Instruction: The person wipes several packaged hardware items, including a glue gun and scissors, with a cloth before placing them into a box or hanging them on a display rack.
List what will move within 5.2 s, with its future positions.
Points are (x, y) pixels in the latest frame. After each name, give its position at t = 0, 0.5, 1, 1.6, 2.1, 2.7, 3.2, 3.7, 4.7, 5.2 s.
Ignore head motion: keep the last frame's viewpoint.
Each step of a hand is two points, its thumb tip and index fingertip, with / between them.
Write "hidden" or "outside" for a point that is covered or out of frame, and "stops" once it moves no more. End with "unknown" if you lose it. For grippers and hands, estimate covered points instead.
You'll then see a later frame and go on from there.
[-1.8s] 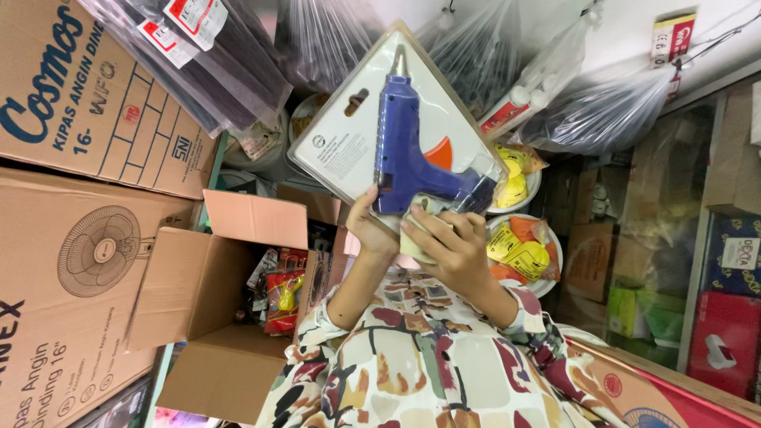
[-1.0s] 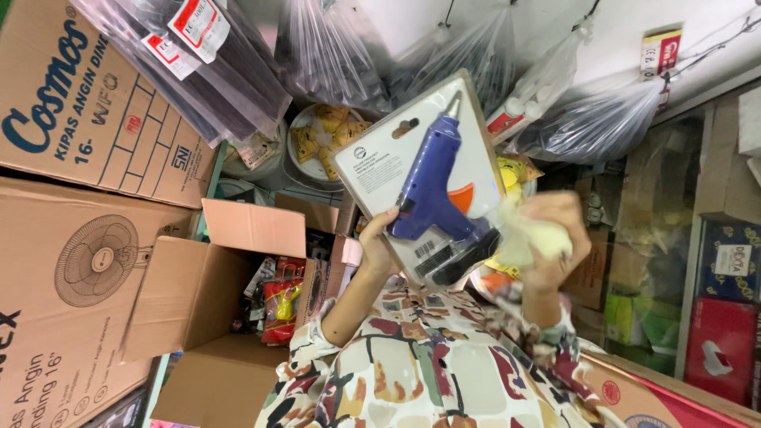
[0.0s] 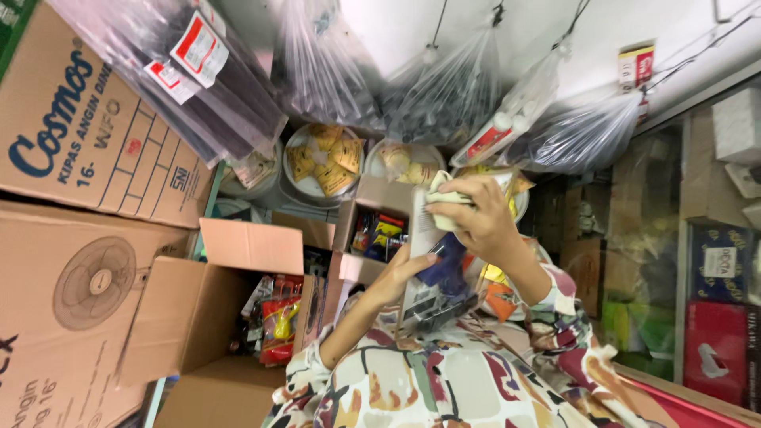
packaged blue glue gun: (449, 256) (477, 236) (427, 189) (540, 218) (512, 224) (722, 157) outside outside outside outside
pale yellow cloth: (447, 200) (459, 220) (553, 269) (511, 322) (547, 317) (687, 239) outside (759, 79) (751, 94) (686, 148)
left hand: (430, 258)/(442, 248) (438, 264)/(454, 250) (404, 231)/(398, 202) (496, 286)/(475, 208) (465, 235)/(463, 228) (622, 178)/(622, 156) outside outside (714, 16)/(709, 1) (527, 190)/(533, 183)
right hand: (449, 218)/(433, 207) (453, 235)/(445, 227) (531, 279)/(556, 258) (485, 313)/(500, 306) (539, 300)/(543, 295) (685, 220)/(687, 216) outside outside outside (712, 122)/(712, 119)

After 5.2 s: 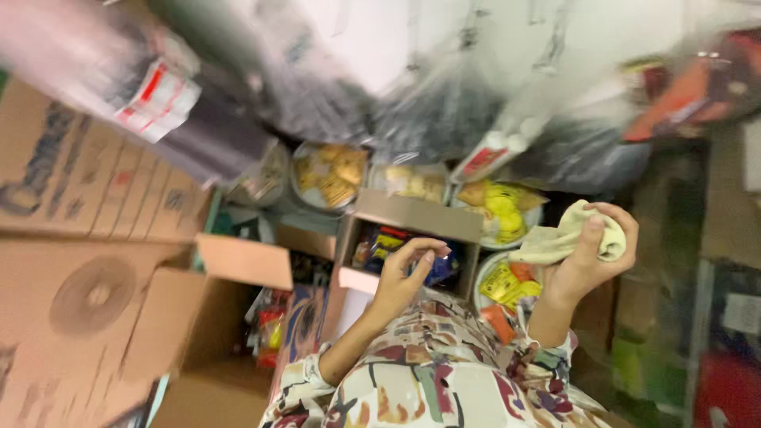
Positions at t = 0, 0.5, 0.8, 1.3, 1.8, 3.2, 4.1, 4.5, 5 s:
pale yellow cloth: (573, 235) (240, 357) (186, 408) outside (165, 408) (397, 345) (369, 355) (364, 366) (373, 357)
red Panda bag with wire hook: (271, 331) (271, 331) (271, 331) outside (155, 427) (366, 315) (362, 311) (365, 337) (358, 333)
left hand: (432, 254)/(441, 246) (219, 411)/(221, 398) outside outside outside (272, 308)/(290, 274) (306, 292)/(337, 262) (322, 314)/(350, 281) (332, 327)/(347, 314)
right hand: (596, 216)/(599, 211) (222, 362)/(225, 356) (177, 424)/(179, 417) outside/(229, 426) (147, 424)/(151, 412) (371, 338)/(381, 328) (347, 348)/(346, 330) (339, 353)/(341, 348) (343, 346)/(353, 338)

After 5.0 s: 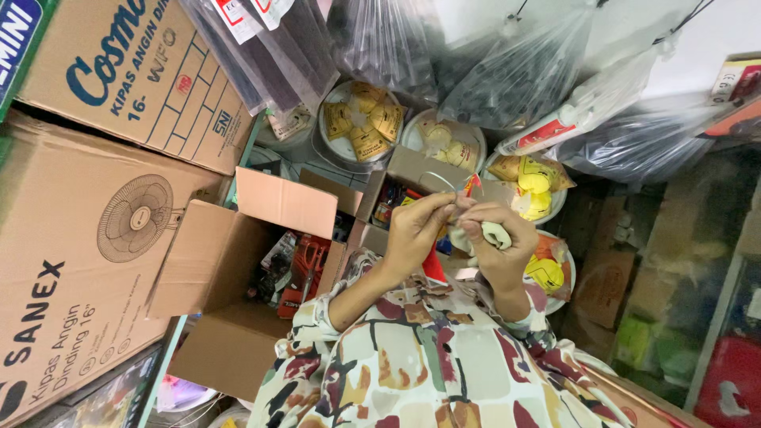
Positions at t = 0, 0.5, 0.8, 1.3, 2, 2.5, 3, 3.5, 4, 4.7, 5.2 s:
pale yellow cloth: (493, 235) (463, 220) (432, 236) (482, 235) (481, 260) (480, 210) (532, 253) (537, 265) (449, 267) (598, 245) (448, 245)
red Panda bag with wire hook: (449, 232) (458, 216) (418, 212) (467, 226) (443, 195) (445, 215) (485, 202) (470, 223) (433, 219) (436, 218) (377, 221)
left hand: (452, 207)/(462, 200) (421, 175)/(432, 178) (368, 184)/(369, 182) (423, 184)/(425, 177) (370, 149)/(371, 134) (409, 163)/(414, 148) (449, 131)/(457, 135) (410, 129)/(417, 133) (411, 190)/(406, 174) (402, 177)/(405, 171) (397, 201)/(404, 200)
right hand: (464, 223)/(470, 219) (445, 236)/(480, 224) (426, 233)/(437, 211) (445, 252)/(470, 238) (461, 268)/(476, 249) (475, 223)/(478, 199) (492, 249)/(525, 230) (522, 326)/(530, 259) (422, 290)/(431, 272) (592, 263)/(609, 238) (452, 260)/(438, 240)

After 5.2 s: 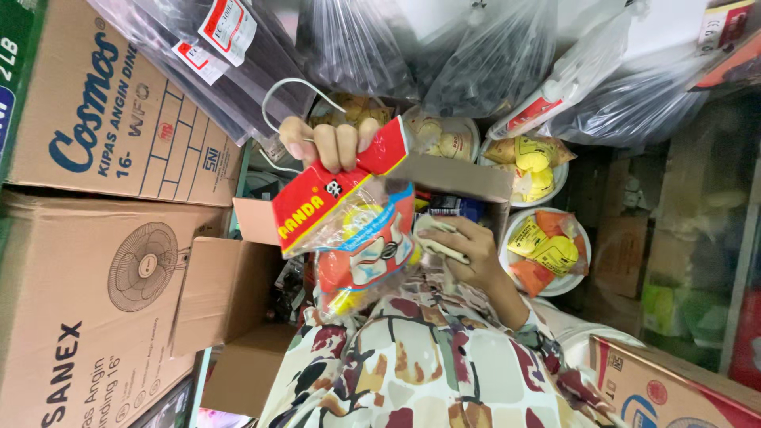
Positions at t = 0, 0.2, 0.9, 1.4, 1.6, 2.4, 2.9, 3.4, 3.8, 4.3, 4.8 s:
pale yellow cloth: (438, 235) (503, 226) (496, 161) (491, 237) (561, 269) (760, 105) outside outside outside outside (481, 185)
red Panda bag with wire hook: (354, 226) (361, 214) (385, 220) (481, 192) (519, 231) outside outside outside outside outside hidden
left hand: (369, 204)/(378, 201) (373, 207)/(383, 206) (399, 200)/(410, 206) (479, 155)/(479, 156) (544, 182)/(552, 179) outside outside outside outside (752, 62)/outside (425, 218)/(424, 201)
right hand: (444, 250)/(426, 233) (512, 232)/(499, 204) (517, 153)/(523, 135) (461, 242)/(493, 223) (560, 276)/(552, 260) (754, 84)/(760, 69) outside outside outside outside (466, 161)/(463, 166)

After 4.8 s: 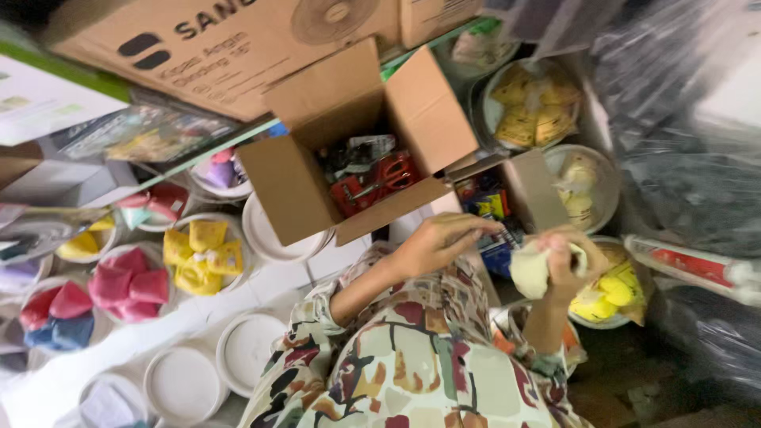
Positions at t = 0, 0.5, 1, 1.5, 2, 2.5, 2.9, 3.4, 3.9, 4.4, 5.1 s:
pale yellow cloth: (541, 267) (333, 189) (327, 190) (359, 190) (436, 150) (448, 136) (426, 132) (438, 164) (501, 193) (508, 198) (535, 242)
red Camel scissors pack: (376, 183) (376, 183) (361, 207) (354, 205) (435, 154) (404, 161) (399, 161) (416, 172) (488, 185) (476, 184) (480, 203)
red Camel scissors pack: hidden hidden hidden (334, 200) (367, 143) (326, 144) (322, 146) (335, 144) (353, 172) stops
left hand: (480, 236)/(497, 225) (259, 200)/(265, 188) (253, 209)/(258, 194) (237, 164)/(245, 152) (332, 181)/(342, 167) (337, 168)/(344, 169) (342, 170)/(348, 169) (328, 172)/(349, 172) (346, 155)/(340, 151) (358, 133)/(363, 128) (433, 221)/(441, 229)
right hand: (557, 241)/(549, 241) (311, 185)/(303, 177) (309, 209)/(308, 202) (342, 177)/(345, 174) (428, 127)/(441, 107) (461, 93)/(458, 96) (405, 122)/(434, 103) (421, 152)/(425, 129) (487, 184)/(493, 176) (506, 178)/(522, 147) (511, 218)/(533, 202)

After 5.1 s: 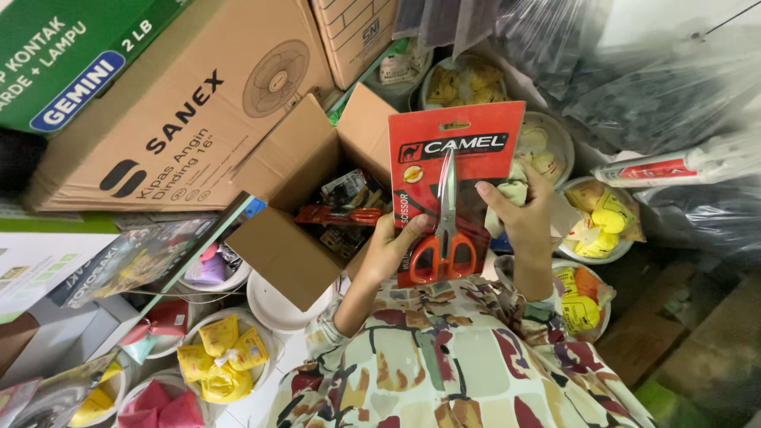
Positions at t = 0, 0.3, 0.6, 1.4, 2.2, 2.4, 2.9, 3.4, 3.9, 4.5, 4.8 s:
pale yellow cloth: (509, 196) (557, 195) (746, 233) (666, 153) (586, 166) (553, 214) (558, 257) (550, 231) (605, 193) (628, 252) (614, 192)
red Camel scissors pack: (452, 196) (491, 197) (543, 202) (600, 215) (583, 186) (564, 169) (529, 137) (534, 147) (558, 155) (548, 152) (560, 163)
left hand: (423, 219)/(432, 223) (462, 219)/(468, 228) (501, 210)/(508, 202) (566, 213)/(571, 204) (543, 182)/(553, 195) (519, 168)/(528, 186) (482, 139)/(509, 139) (491, 161)/(506, 175) (510, 167)/(520, 189) (502, 166)/(517, 179) (510, 176)/(517, 197)
right hand: (482, 186)/(492, 168) (535, 192)/(550, 178) (720, 236)/outside (643, 158)/(675, 145) (564, 197)/(580, 164) (536, 246)/(541, 214) (546, 281)/(540, 266) (536, 253)/(537, 234) (590, 222)/(593, 204) (642, 264)/(634, 251) (601, 222)/(607, 200)

